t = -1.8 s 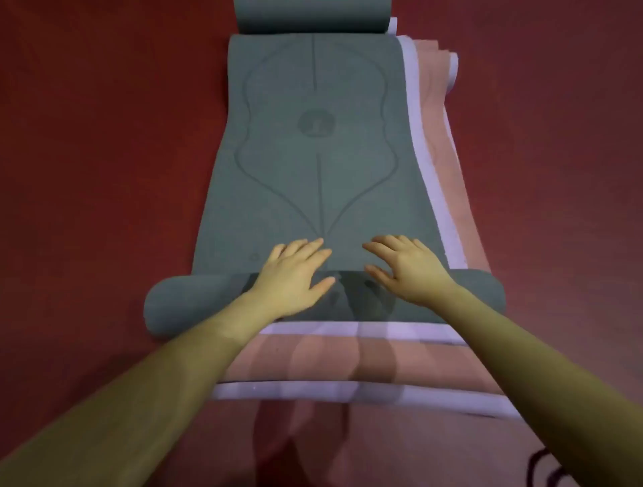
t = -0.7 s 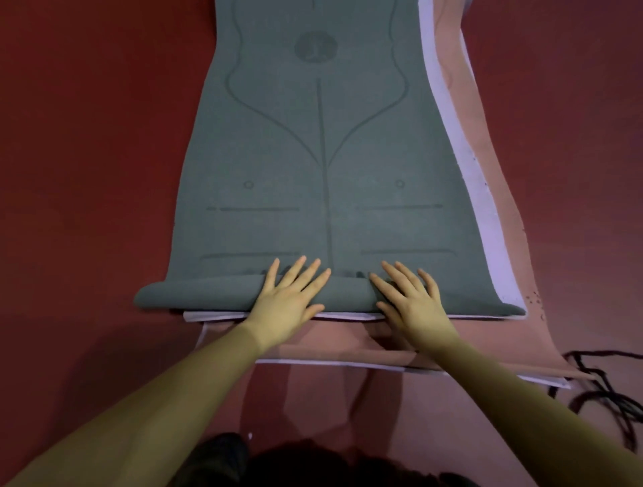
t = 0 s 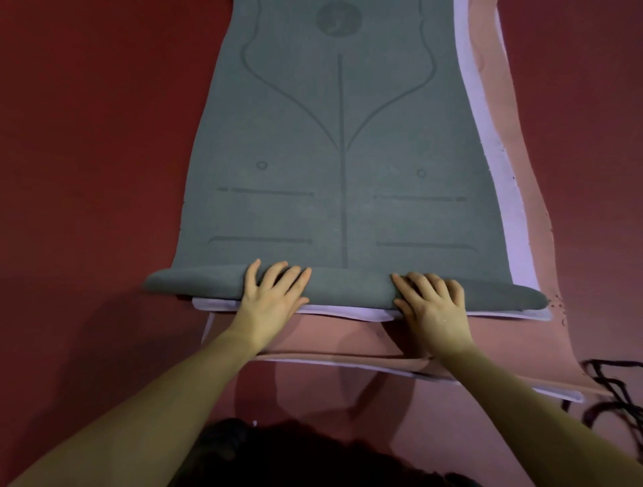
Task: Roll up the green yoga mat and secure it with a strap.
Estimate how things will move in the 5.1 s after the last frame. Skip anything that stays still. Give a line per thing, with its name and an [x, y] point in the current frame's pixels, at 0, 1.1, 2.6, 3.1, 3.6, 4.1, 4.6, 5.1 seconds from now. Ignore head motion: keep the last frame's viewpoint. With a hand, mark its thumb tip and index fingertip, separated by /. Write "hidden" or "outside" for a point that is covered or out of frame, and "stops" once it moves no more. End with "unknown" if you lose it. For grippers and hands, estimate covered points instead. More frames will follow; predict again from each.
green yoga mat: [342, 161] [344, 162] [343, 151] [344, 140] [346, 138] [346, 133] [346, 119] [345, 103]
left hand: [302, 292]/[301, 266] [298, 285]/[314, 270] [303, 258]/[303, 237] [303, 250]/[299, 233] [304, 241]/[307, 220] [304, 236]/[298, 218] [316, 219]/[307, 205] [334, 210]/[326, 179]
right hand: [401, 295]/[400, 275] [394, 290]/[394, 272] [396, 259]/[397, 245] [394, 246]/[400, 228] [391, 233]/[398, 218] [388, 235]/[394, 220] [384, 236]/[389, 209] [378, 222]/[379, 196]

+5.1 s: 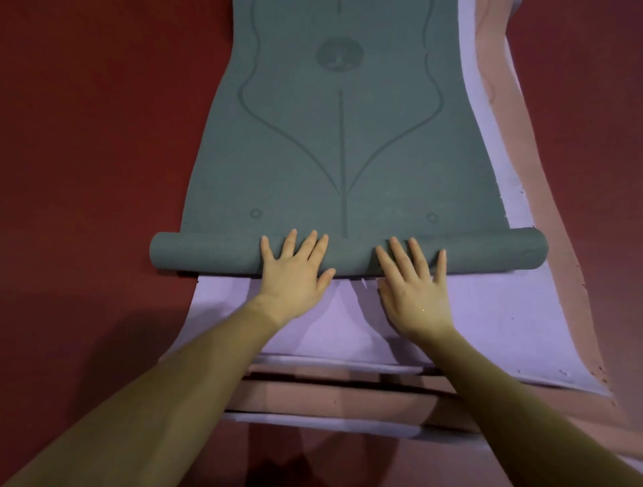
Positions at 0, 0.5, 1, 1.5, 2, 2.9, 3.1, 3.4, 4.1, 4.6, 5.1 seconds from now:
green yoga mat: [343, 151] [343, 138] [344, 116] [345, 114] [342, 135] [343, 170] [342, 163] [342, 157] [342, 135] [341, 116] [341, 111]
left hand: [333, 267]/[324, 230] [339, 254]/[330, 214] [329, 241]/[334, 194] [319, 247]/[328, 210] [326, 267]/[331, 234] [327, 307]/[326, 276] [323, 312]/[321, 283] [327, 271]/[323, 244] [332, 238]/[329, 208] [340, 216]/[330, 174] [336, 212]/[338, 166]
right hand: [383, 279]/[384, 249] [370, 259]/[378, 227] [371, 251]/[378, 206] [376, 230]/[376, 203] [380, 263]/[377, 238] [380, 308]/[380, 275] [377, 274]/[380, 257] [388, 294]/[389, 263] [371, 260]/[381, 223] [384, 243]/[382, 196] [365, 216]/[363, 166]

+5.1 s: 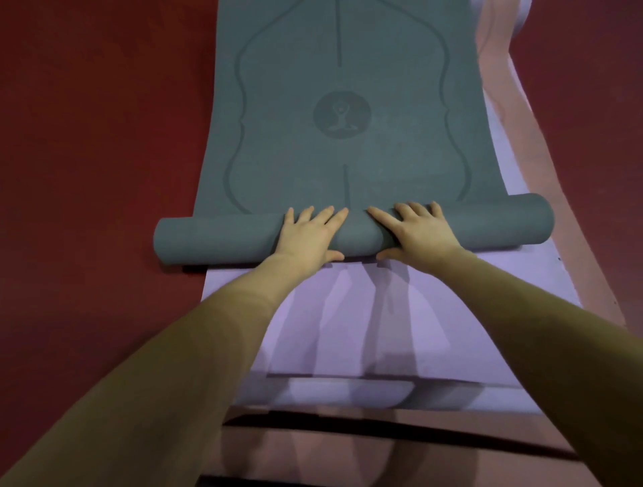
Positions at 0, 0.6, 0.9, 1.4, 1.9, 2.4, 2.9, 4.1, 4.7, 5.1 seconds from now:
green yoga mat: [346, 144] [346, 174] [350, 204] [356, 203] [358, 188] [359, 164] [360, 141] [363, 174] [366, 227] [366, 207]
left hand: [343, 250]/[344, 200] [346, 310]/[348, 266] [343, 358]/[348, 306] [335, 326]/[326, 293] [347, 282]/[337, 249] [349, 256]/[340, 218] [348, 258]/[341, 196] [334, 312]/[339, 252] [347, 354]/[338, 306] [342, 349]/[325, 305]
right hand: [375, 253]/[371, 200] [384, 310]/[386, 265] [388, 361]/[390, 307] [395, 327]/[394, 292] [399, 325]/[400, 289] [395, 292]/[397, 252] [390, 266]/[395, 217] [403, 315]/[400, 256] [409, 357]/[411, 303] [406, 292]/[425, 260]

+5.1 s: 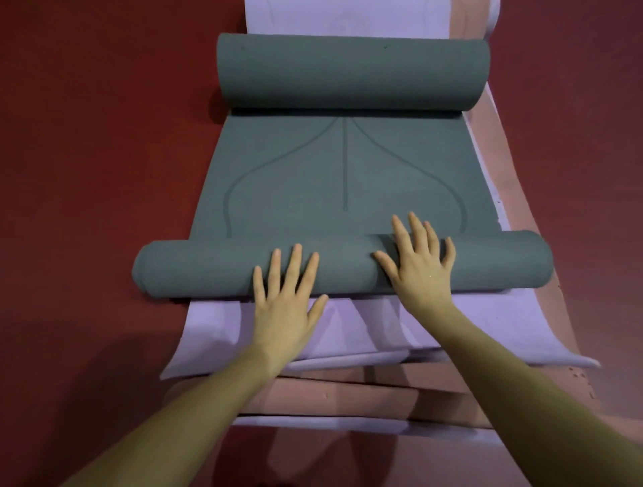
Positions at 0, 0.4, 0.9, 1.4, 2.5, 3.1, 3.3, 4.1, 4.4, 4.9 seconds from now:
green yoga mat: [346, 179] [344, 159] [343, 147] [343, 137] [352, 212] [352, 203] [352, 201] [355, 180] [354, 173] [352, 180]
left hand: [323, 297]/[310, 264] [334, 241]/[316, 208] [334, 217]/[324, 175] [317, 225]/[321, 157] [319, 309]/[328, 246] [322, 281]/[313, 252] [326, 273]/[316, 244] [334, 232]/[331, 165] [322, 231]/[335, 164] [324, 228]/[335, 169]
right hand: [378, 251]/[395, 226] [370, 240]/[374, 217] [370, 240]/[376, 197] [364, 222]/[364, 159] [379, 309]/[373, 249] [386, 252]/[400, 234] [385, 256]/[395, 237] [373, 230]/[380, 187] [374, 226]/[373, 166] [379, 225]/[372, 168]

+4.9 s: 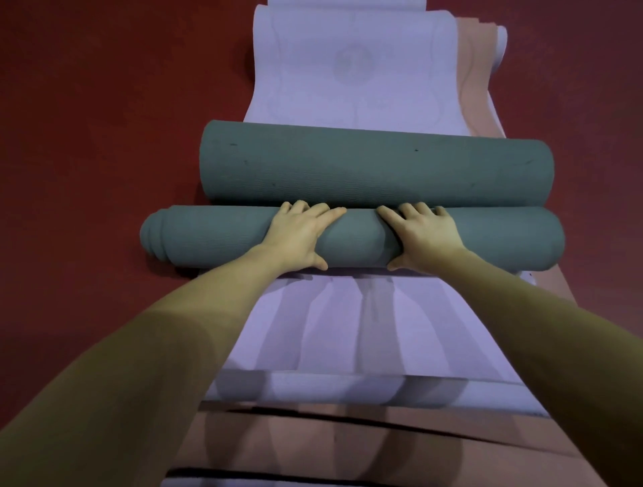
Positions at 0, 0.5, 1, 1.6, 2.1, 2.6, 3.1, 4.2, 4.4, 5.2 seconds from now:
green yoga mat: [360, 216] [366, 276] [368, 300] [367, 266] [365, 249] [367, 234] [370, 224] [370, 304] [371, 305] [370, 262]
left hand: [328, 268]/[341, 204] [331, 338]/[348, 262] [345, 335]/[346, 285] [357, 262]/[335, 229] [351, 226]/[332, 194] [358, 260]/[346, 216] [347, 269]/[351, 197] [349, 354]/[347, 293] [355, 319]/[354, 279] [359, 233]/[344, 203]
right hand: [388, 265]/[380, 204] [399, 345]/[393, 268] [403, 309]/[396, 268] [391, 235]/[409, 213] [388, 251]/[400, 230] [381, 226]/[384, 209] [395, 272]/[396, 197] [402, 361]/[396, 287] [400, 292]/[398, 263] [409, 244]/[427, 226]

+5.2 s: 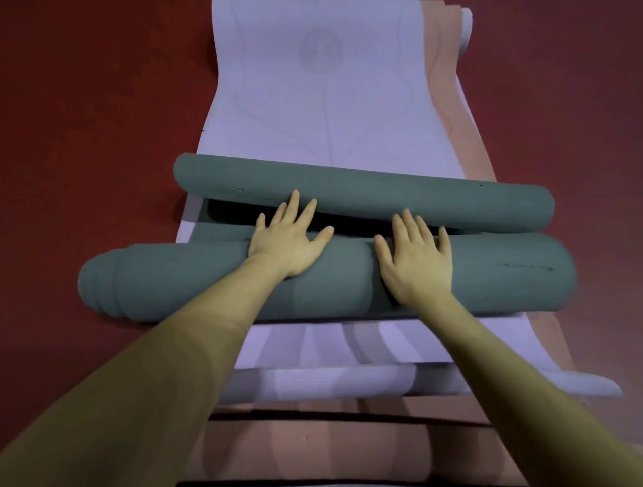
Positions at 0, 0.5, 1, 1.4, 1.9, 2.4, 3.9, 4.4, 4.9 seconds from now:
green yoga mat: [342, 257] [342, 239] [341, 229] [339, 221] [343, 262] [340, 293] [343, 219] [338, 264] [333, 286]
left hand: [328, 229]/[313, 199] [327, 243]/[311, 208] [329, 233]/[321, 199] [321, 263]/[322, 186] [317, 308]/[324, 227] [316, 325]/[319, 262] [329, 254]/[340, 178] [322, 302]/[335, 223] [329, 303]/[333, 237]
right hand: [377, 237]/[396, 217] [371, 201]/[393, 182] [367, 283]/[372, 211] [377, 276]/[368, 199] [379, 313]/[372, 237] [378, 330]/[379, 265] [381, 257]/[378, 187] [381, 305]/[378, 229] [378, 303]/[385, 244]

